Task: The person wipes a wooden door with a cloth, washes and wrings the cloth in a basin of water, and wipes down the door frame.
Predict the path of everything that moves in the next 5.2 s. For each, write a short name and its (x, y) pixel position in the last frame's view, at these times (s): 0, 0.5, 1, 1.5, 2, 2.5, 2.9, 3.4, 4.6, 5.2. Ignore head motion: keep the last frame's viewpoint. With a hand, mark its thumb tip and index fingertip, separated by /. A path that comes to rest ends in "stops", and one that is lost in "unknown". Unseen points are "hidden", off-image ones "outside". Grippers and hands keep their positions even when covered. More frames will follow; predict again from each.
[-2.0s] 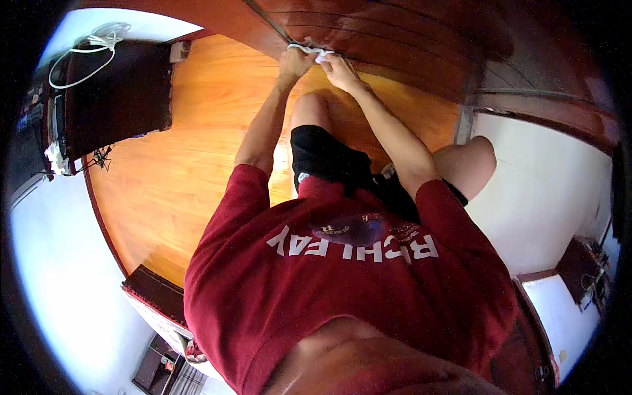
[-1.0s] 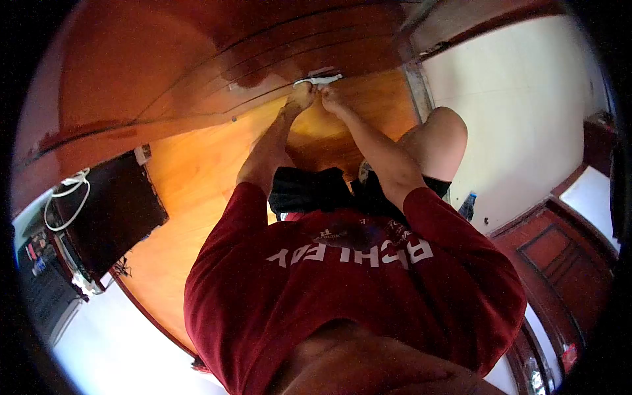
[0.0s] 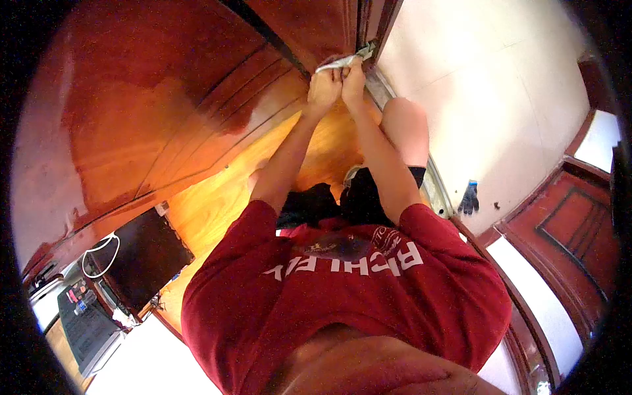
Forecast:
white cloth: (339, 63) (323, 74) outside (286, 47) (180, 61) (160, 51) (143, 53) (108, 104) (117, 105) (122, 152)
left hand: (338, 67)/(337, 68) (321, 79)/(318, 81) outside/(307, 14) (282, 53)/(284, 61) (168, 71)/(188, 88) (146, 57)/(167, 78) (148, 54)/(168, 70) (107, 110)/(136, 119) (112, 108)/(137, 109) (115, 153)/(135, 155)
right hand: (358, 57)/(343, 61) (329, 75)/(334, 79) outside (301, 44)/(306, 44) (186, 56)/(207, 57) (169, 41)/(188, 46) (159, 43)/(179, 44) (108, 108)/(125, 103) (116, 105)/(133, 101) (117, 152)/(128, 149)

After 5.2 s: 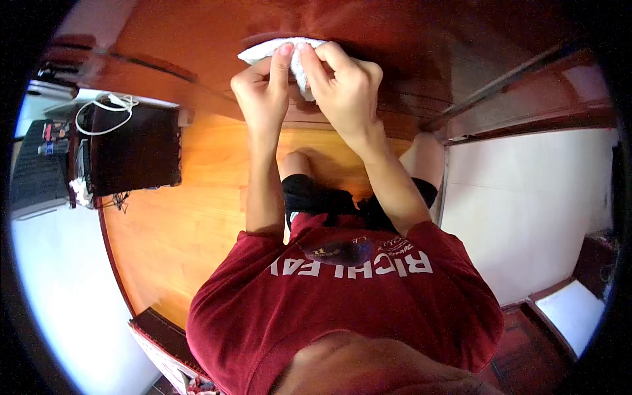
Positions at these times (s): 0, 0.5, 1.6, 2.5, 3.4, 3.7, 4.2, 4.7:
white cloth: (295, 52) (299, 64) (243, 64) (227, 87) (299, 98) (350, 106) (421, 95) (463, 108)
left hand: (287, 46)/(290, 65) (294, 56)/(288, 86) (236, 58)/(241, 66) (223, 83)/(226, 93) (302, 104)/(298, 105) (346, 111)/(341, 111) (420, 100)/(413, 103) (463, 113)/(454, 114)
right hand: (303, 50)/(312, 59) (307, 60)/(317, 72) (247, 61)/(257, 67) (232, 94)/(237, 93) (306, 108)/(312, 107) (357, 115)/(361, 116) (428, 106)/(435, 108) (468, 119)/(473, 119)

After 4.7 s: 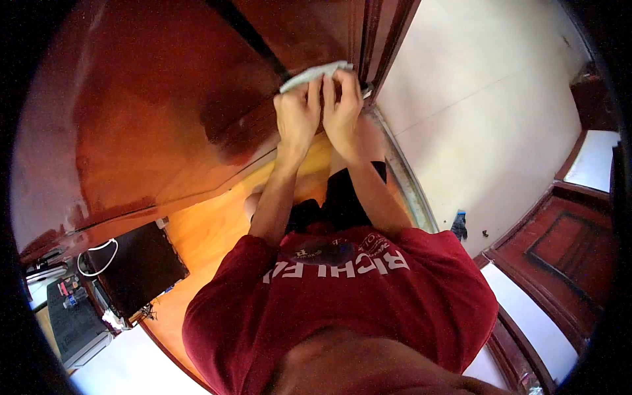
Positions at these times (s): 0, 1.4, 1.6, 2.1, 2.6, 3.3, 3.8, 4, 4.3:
white cloth: (316, 74) (324, 95) (298, 118) (263, 152) (321, 119) (261, 162) (324, 119) (331, 100) (322, 74)
left hand: (317, 79)/(315, 85) (320, 101)/(319, 107) (295, 123)/(294, 125) (263, 154)/(262, 150) (322, 129)/(322, 123) (263, 166)/(261, 163) (324, 130)/(326, 127) (331, 109)/(330, 110) (319, 83)/(320, 90)
right hand: (328, 79)/(334, 75) (333, 95)/(338, 96) (303, 120)/(310, 120) (269, 156)/(272, 153) (315, 127)/(318, 124) (268, 172)/(266, 164) (327, 121)/(329, 113) (331, 108)/(342, 92) (327, 92)/(336, 68)

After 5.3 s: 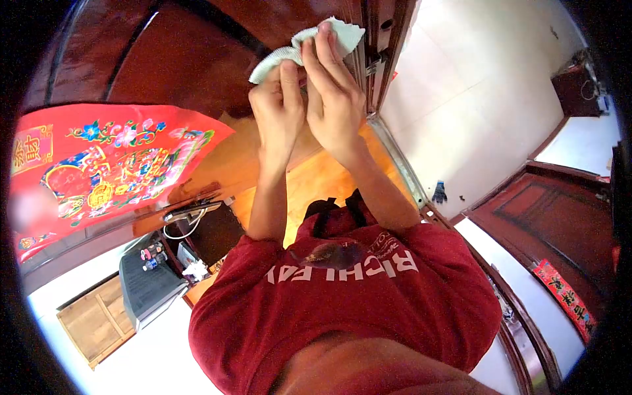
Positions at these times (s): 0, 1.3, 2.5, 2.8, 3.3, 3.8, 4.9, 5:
white cloth: (301, 48) (256, 79) (361, 229) (358, 271) (362, 324) (387, 344) (399, 336) (403, 339)
left hand: (288, 62)/(299, 74) (244, 100)/(265, 109) (360, 221)/(362, 222) (364, 270)/(361, 266) (370, 328)/(365, 322) (382, 345)/(387, 341) (404, 336)/(405, 333) (411, 341)/(411, 337)
right hand: (312, 73)/(309, 41) (269, 93)/(256, 67) (361, 234)/(368, 234) (364, 274)/(364, 274) (364, 326)/(364, 323) (385, 344)/(384, 344) (394, 337)/(393, 336) (399, 343)/(397, 342)

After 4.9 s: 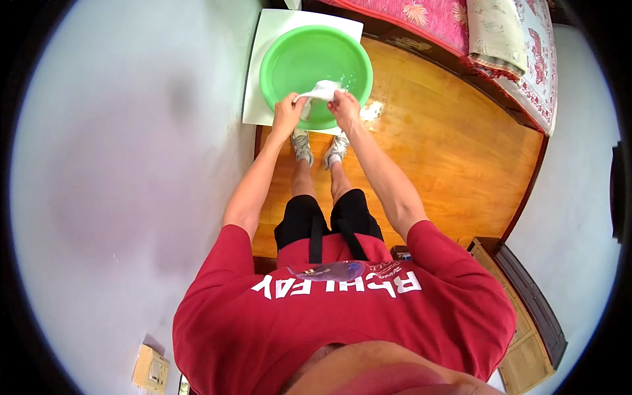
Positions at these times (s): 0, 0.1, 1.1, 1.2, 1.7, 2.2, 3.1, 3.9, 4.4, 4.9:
white cloth: (321, 93) (314, 89) (306, 81) (310, 81) (318, 84) (323, 91) (316, 64) (317, 81) (314, 79) (324, 72)
left hand: (306, 101)/(303, 102) (298, 84)/(296, 86) (293, 96)/(295, 81) (292, 91)/(294, 77) (298, 97)/(297, 92) (311, 92)/(301, 96) (281, 61)/(279, 63) (303, 103)/(307, 87) (305, 70)/(315, 71) (319, 65)/(324, 75)
right hand: (335, 91)/(336, 92) (334, 76)/(336, 78) (312, 106)/(307, 85) (316, 101)/(317, 79) (326, 97)/(319, 84) (345, 85)/(349, 79) (352, 61)/(352, 62) (324, 97)/(318, 79) (320, 78)/(315, 75) (325, 71)/(324, 76)

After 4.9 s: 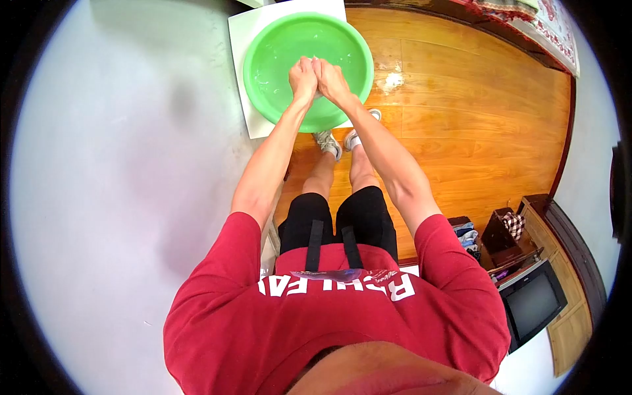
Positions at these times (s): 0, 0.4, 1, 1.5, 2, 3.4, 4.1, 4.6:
white cloth: (313, 62) (315, 67) (303, 76) (312, 62) (314, 76) (300, 68) (311, 72) (309, 76)
left hand: (305, 57)/(314, 66) (307, 58)/(308, 62) (301, 76)/(288, 71) (306, 57)/(315, 62) (309, 60)/(310, 68) (289, 56)/(293, 64) (295, 79)/(287, 71) (295, 80)/(295, 77)
right hand: (312, 62)/(315, 66) (322, 62)/(328, 62) (312, 87)/(312, 83) (317, 57)/(317, 67) (316, 61)/(318, 73) (305, 71)/(308, 72) (318, 80)/(318, 74) (322, 74)/(323, 69)

